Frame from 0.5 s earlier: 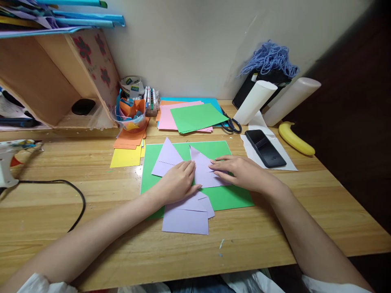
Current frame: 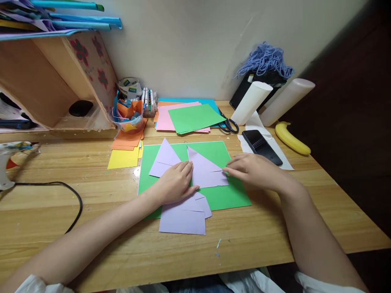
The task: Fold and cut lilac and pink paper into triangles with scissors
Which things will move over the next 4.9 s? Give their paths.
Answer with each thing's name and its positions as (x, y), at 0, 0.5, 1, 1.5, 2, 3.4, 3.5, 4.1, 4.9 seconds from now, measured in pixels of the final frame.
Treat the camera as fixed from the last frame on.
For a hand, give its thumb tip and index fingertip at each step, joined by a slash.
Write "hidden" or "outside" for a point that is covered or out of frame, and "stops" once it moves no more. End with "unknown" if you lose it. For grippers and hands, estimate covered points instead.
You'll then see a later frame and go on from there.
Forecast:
lilac paper piece with a slanted edge: (203, 171) (201, 173) (200, 174) (201, 174) (201, 173) (201, 157) (199, 154) (204, 158) (204, 161)
left hand: (214, 191)/(209, 172) (213, 191)/(209, 173) (212, 191)/(209, 174) (213, 191)/(209, 175) (211, 187)/(210, 173) (199, 159)/(199, 165) (200, 159)/(200, 165) (205, 167)/(207, 172) (207, 174)/(206, 185)
right hand: (240, 174)/(240, 179) (215, 171)/(204, 162) (213, 169)/(204, 159) (213, 166)/(202, 155) (207, 162)/(200, 149) (241, 191)/(226, 160) (233, 185)/(224, 163) (222, 163)/(222, 162) (222, 163)/(221, 160)

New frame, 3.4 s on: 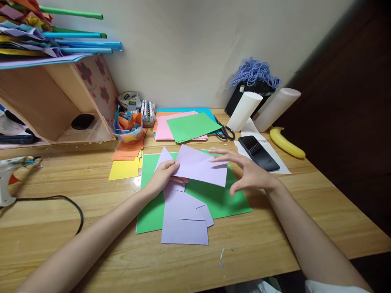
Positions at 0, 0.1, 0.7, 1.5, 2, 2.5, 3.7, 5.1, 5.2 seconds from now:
lilac paper piece with a slanted edge: (200, 166) (198, 162) (203, 166) (204, 169) (201, 159) (209, 165) (188, 173) (194, 191) (194, 191)
left hand: (199, 167)/(199, 173) (199, 168)/(200, 173) (205, 175)/(207, 180) (207, 183)/(206, 193) (202, 174)/(203, 180) (197, 168)/(201, 162) (198, 165)/(190, 175) (208, 182)/(193, 186) (208, 183)/(192, 187)
right hand: (240, 198)/(225, 168) (233, 192)/(223, 171) (221, 171)/(222, 169) (221, 170)/(220, 167) (229, 159)/(237, 146) (224, 171)/(223, 170) (216, 176)/(210, 162) (216, 171)/(216, 173) (216, 172)/(217, 172)

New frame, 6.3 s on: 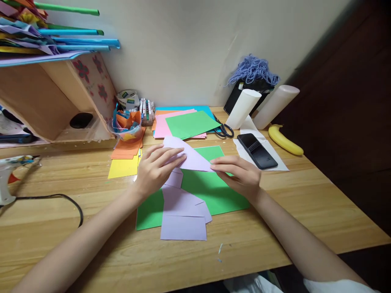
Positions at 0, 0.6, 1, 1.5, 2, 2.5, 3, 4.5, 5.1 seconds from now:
lilac paper piece with a slanted edge: (186, 158) (185, 160) (185, 160) (185, 160) (185, 160) (187, 162) (186, 161) (194, 187) (192, 187)
left hand: (191, 166)/(202, 162) (192, 174)/(200, 174) (194, 176)/(197, 176) (194, 177)/(195, 178) (198, 179)/(201, 174) (192, 175)/(200, 171) (191, 175)/(200, 171) (206, 174)/(204, 173) (206, 176)/(204, 172)
right hand: (231, 173)/(224, 174) (226, 175)/(219, 175) stops

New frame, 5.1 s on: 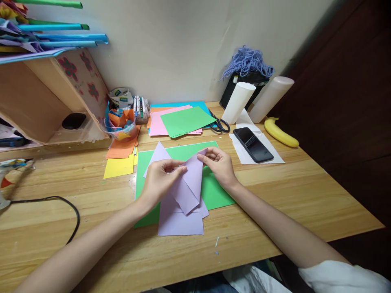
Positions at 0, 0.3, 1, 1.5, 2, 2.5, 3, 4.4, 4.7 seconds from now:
lilac paper piece with a slanted edge: (188, 184) (189, 185) (189, 182) (186, 172) (184, 165) (183, 164) (182, 163) (184, 161) (187, 158)
left hand: (201, 172)/(200, 168) (202, 172)/(200, 166) (202, 172)/(200, 165) (194, 163)/(192, 155) (193, 174)/(198, 176) (193, 175)/(197, 174) (193, 174)/(194, 177) (192, 171)/(198, 170) (192, 163)/(192, 161)
right hand: (213, 160)/(214, 159) (218, 155)/(216, 156) (222, 152)/(219, 155) (214, 159)/(213, 158) (222, 155)/(219, 156) (218, 168)/(213, 168) (217, 167)/(213, 167) (219, 164)/(216, 165) (216, 165)/(216, 159)

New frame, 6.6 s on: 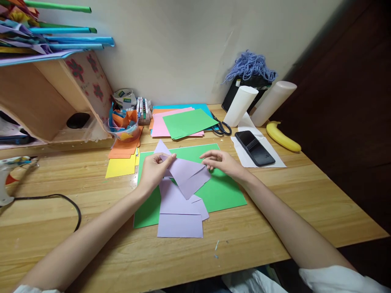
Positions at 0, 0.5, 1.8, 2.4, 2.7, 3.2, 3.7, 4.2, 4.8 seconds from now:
lilac paper piece with a slanted edge: (189, 176) (200, 182) (175, 143) (152, 122) (168, 133) stops
black-handled scissors: (219, 128) (219, 128) (219, 121) (180, 175) (185, 173) stops
left hand: (191, 158)/(188, 168) (194, 174)/(194, 174) (179, 152)/(176, 164) (157, 136)/(158, 149) (171, 143)/(169, 156) stops
right hand: (218, 167)/(216, 165) (219, 170)/(221, 172) (235, 125)/(239, 124) (205, 169)/(191, 182) (208, 170)/(193, 183) stops

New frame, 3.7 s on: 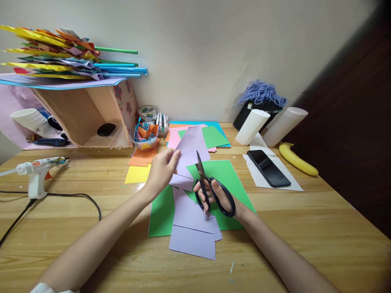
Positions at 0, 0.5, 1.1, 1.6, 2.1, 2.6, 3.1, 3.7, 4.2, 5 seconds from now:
lilac paper piece with a slanted edge: (192, 146) (192, 146) (193, 147) (193, 147) (193, 147) (192, 149) (195, 152) (197, 155) (199, 156) (199, 159)
left hand: (194, 155)/(190, 168) (194, 155)/(191, 166) (195, 156)/(189, 168) (195, 156)/(191, 167) (194, 156)/(190, 167) (194, 157)/(190, 168) (198, 158)/(194, 169) (200, 161)/(196, 172) (203, 162)/(199, 174) (206, 165)/(201, 176)
right hand: (227, 184)/(209, 195) (227, 185)/(209, 196) (226, 185)/(210, 195) (224, 184)/(211, 196) (221, 188)/(213, 197) (217, 187)/(214, 197) (224, 185)/(212, 195) (221, 187)/(213, 196) (223, 184)/(213, 195) (218, 185)/(216, 194)

